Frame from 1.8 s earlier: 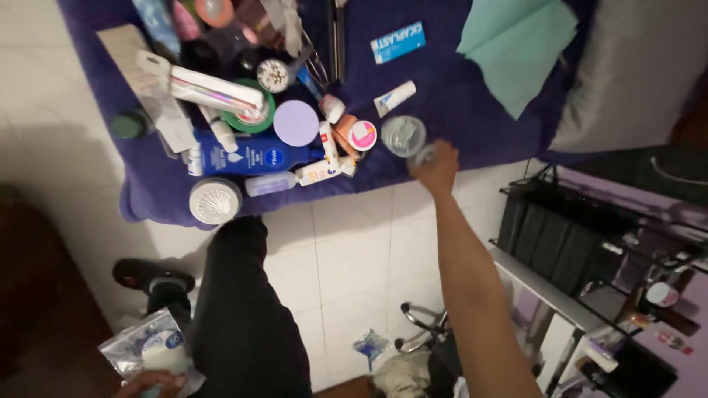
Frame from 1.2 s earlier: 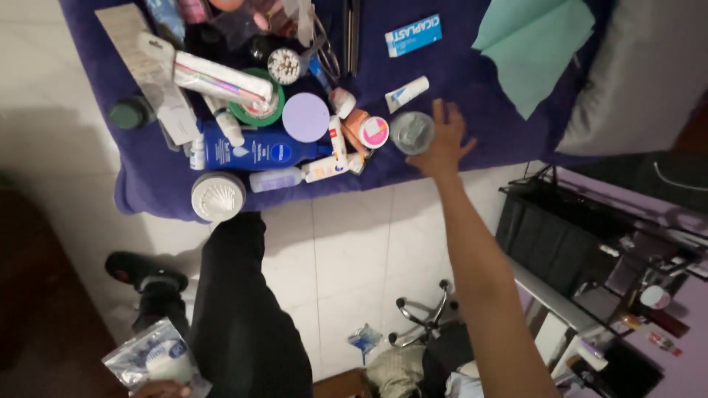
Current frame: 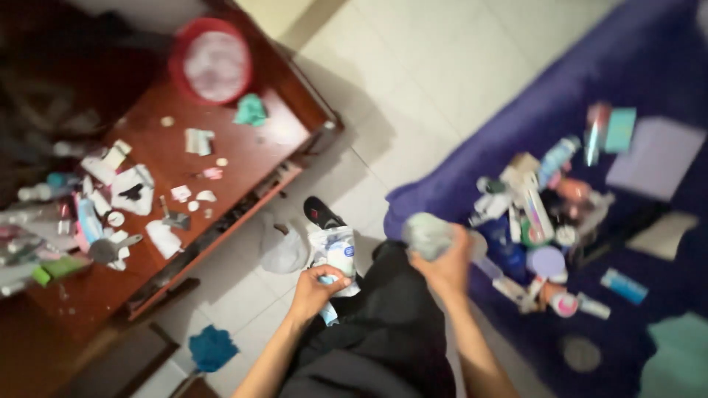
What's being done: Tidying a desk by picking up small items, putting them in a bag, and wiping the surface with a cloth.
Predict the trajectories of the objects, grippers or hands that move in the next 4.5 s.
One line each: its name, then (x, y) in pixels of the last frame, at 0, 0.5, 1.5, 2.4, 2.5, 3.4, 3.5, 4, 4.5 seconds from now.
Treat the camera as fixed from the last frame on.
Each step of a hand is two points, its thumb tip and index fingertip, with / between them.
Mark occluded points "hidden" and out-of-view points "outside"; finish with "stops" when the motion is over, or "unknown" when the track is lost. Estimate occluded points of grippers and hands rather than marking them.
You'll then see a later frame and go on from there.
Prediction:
clear round plastic jar: (428, 235) (253, 164) (234, 160) stops
clear round jar lid: (425, 233) (243, 162) (316, 122) (287, 129) (287, 128) (260, 143) stops
clear plastic bag with white and blue contents: (334, 254) (220, 238) (220, 183) (214, 243) (213, 243) (208, 265) (211, 267) (211, 269) (207, 271)
light blue face mask: (329, 313) (242, 290) (265, 215) (255, 271) (255, 271) (245, 286) stops
left hand: (352, 282)/(345, 277) (245, 252)/(240, 250) (247, 182)/(244, 184) (237, 240)/(234, 241) (237, 240)/(233, 241) (229, 259)/(226, 259) (231, 260)/(228, 260) stops
right hand: (413, 256)/(450, 225) (259, 190)/(253, 142) (317, 149)/(339, 112) (318, 132)/(322, 119) (319, 136)/(320, 113) (294, 124)/(294, 116) (294, 123)/(296, 115) (317, 105)/(318, 96) (252, 163)/(244, 160)

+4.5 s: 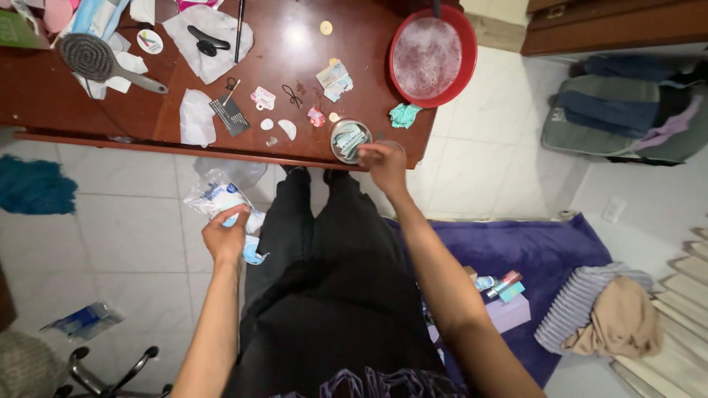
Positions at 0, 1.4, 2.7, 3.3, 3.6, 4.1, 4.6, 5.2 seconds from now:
clear plastic bag with white and blue contents: (219, 198) (240, 282) (233, 269) (237, 291) (238, 283) (238, 271) (238, 277) (242, 286)
light blue face mask: (252, 250) (284, 311) (279, 305) (282, 321) (282, 315) (280, 310) (282, 311) (286, 315)
folded banknotes: (334, 81) (334, 81) (334, 81) (329, 72) (337, 102) (349, 141) hidden hidden
small pale gold coin: (334, 117) (343, 105) (355, 128) hidden hidden hidden hidden hidden
left hand: (248, 211)/(242, 206) (273, 279)/(264, 279) (268, 269)/(258, 267) (265, 290)/(261, 287) (268, 282)/(262, 279) (268, 271)/(259, 269) (268, 278)/(263, 276) (272, 285)/(269, 284)
right hand: (357, 155)/(357, 149) (342, 109)/(332, 104) (354, 131)/(352, 128) (337, 78)/(335, 63) (342, 107)/(340, 94) (360, 147)/(355, 139) (359, 148)/(353, 150) (348, 70)/(345, 68)

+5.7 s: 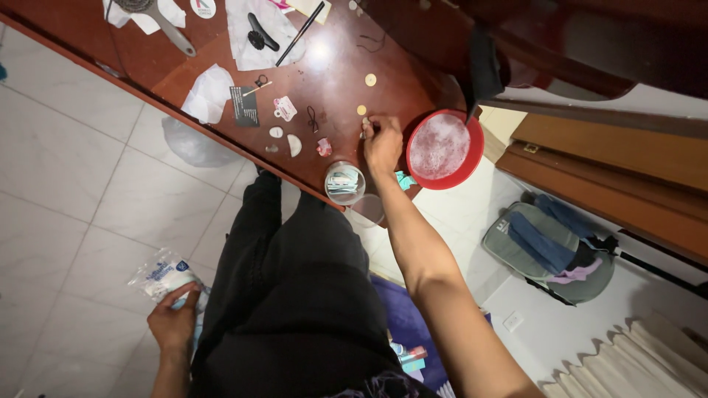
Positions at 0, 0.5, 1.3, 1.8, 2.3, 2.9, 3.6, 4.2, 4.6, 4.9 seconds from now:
clear plastic bag with white and blue contents: (165, 276) (164, 270) (168, 262) (167, 259) (167, 265) (172, 259) (180, 263) stops
light blue face mask: (199, 325) (194, 321) (196, 318) (196, 316) (198, 320) (198, 316) (204, 323) (212, 332) stops
left hand: (199, 287)/(193, 283) (196, 283)/(192, 278) (200, 276)/(196, 271) (199, 276)/(196, 270) (202, 279)/(198, 275) (202, 274)/(199, 269) (208, 277)/(201, 271) stops
right hand: (369, 125)/(370, 118) (374, 128)/(370, 122) (377, 177)/(371, 172) (390, 176)/(386, 168) (387, 198)/(386, 173) (377, 163)/(373, 150) (364, 144)/(366, 136) (367, 136)/(367, 138) (368, 135)/(368, 133) (367, 135)/(366, 132)

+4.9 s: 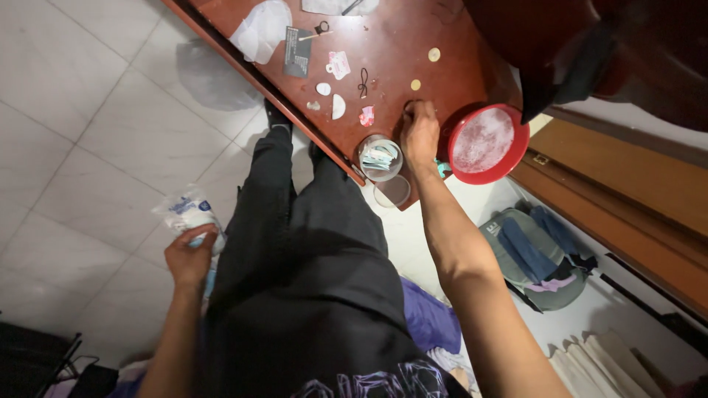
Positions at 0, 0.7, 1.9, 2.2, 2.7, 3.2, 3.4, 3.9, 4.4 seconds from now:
clear plastic bag with white and blue contents: (188, 213) (190, 206) (189, 216) (187, 218) (196, 225) (206, 226) (202, 229) stops
light blue face mask: (209, 281) (207, 273) (208, 279) (207, 283) (214, 290) (222, 291) (221, 292) (220, 295) (219, 298)
left hand: (217, 231)/(211, 223) (218, 221)/(209, 214) (215, 233)/(214, 228) (215, 236)/(213, 231) (220, 243)/(220, 240) (227, 243)/(224, 237) (226, 246)/(224, 240) stops
right hand: (407, 114)/(407, 110) (393, 172)/(392, 165) (422, 68)/(435, 57) (428, 66)/(429, 58) (425, 20)/outside (416, 37)/(425, 15) (417, 23)/(424, 5) (418, 30)/(426, 19) (424, 31)/(421, 25)

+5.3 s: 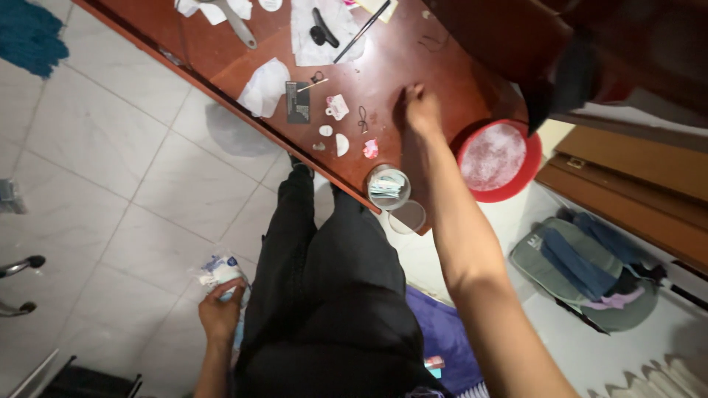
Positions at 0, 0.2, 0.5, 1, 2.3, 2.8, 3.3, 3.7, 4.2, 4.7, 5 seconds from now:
clear plastic bag with white and blue contents: (220, 271) (222, 265) (228, 260) (211, 267) hidden hidden (62, 154) (210, 118) (304, 162) (299, 163) (290, 157)
light blue face mask: (239, 333) (241, 326) (250, 323) (245, 325) hidden hidden (62, 208) (165, 195) (239, 229) (233, 233) (228, 230)
left hand: (242, 285)/(241, 280) (244, 280)/(242, 275) (252, 274)/(250, 269) (238, 280)/(237, 275) unknown
right hand: (412, 87)/(406, 103) (415, 133)/(406, 141) (403, 192)/(389, 193) (411, 185)/(398, 181) outside (204, 125)/(205, 125) (376, 208)/(377, 196) (372, 210)/(377, 202) (352, 212)/(365, 202) (380, 216)/(420, 209) (381, 223)/(419, 229)

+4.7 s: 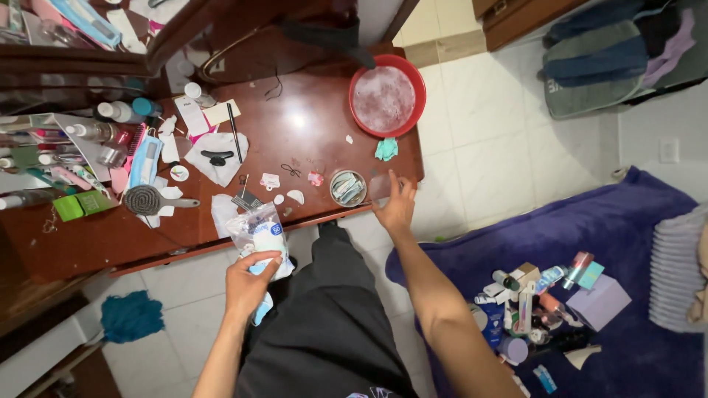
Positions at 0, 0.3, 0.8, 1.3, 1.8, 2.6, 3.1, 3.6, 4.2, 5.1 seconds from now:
clear round plastic jar: (347, 188) (347, 188) (347, 188) (346, 186) (346, 183) (358, 211) (391, 314) (432, 394) outside (537, 394)
clear round jar lid: (383, 189) (383, 197) (347, 186) (346, 184) (346, 180) (357, 209) (390, 312) (431, 392) outside (538, 392)
clear plastic bag with white and blue contents: (259, 231) (251, 234) (235, 252) (238, 251) (238, 258) (249, 267) (191, 295) (258, 282) (443, 336) (507, 393)
light blue face mask: (262, 308) (258, 309) (250, 321) (251, 320) (254, 325) (264, 335) (230, 345) (267, 338) (416, 370) (366, 353)
left hand: (282, 261)/(280, 251) (275, 261)/(271, 251) (261, 272)/(258, 264) (262, 272)/(259, 263) (262, 278)/(258, 268) (258, 286)/(263, 278) (213, 320)/(211, 305) (262, 309)/(265, 296) (444, 363)/(445, 361) (387, 321)/(382, 314)
right hand: (374, 204)/(390, 171) (369, 208)/(396, 184) (340, 207)/(357, 173) (334, 202)/(336, 176) (331, 196)/(335, 175) (351, 229)/(353, 201) (382, 328)/(396, 301) (419, 394)/(442, 385) outside (527, 389)/outside

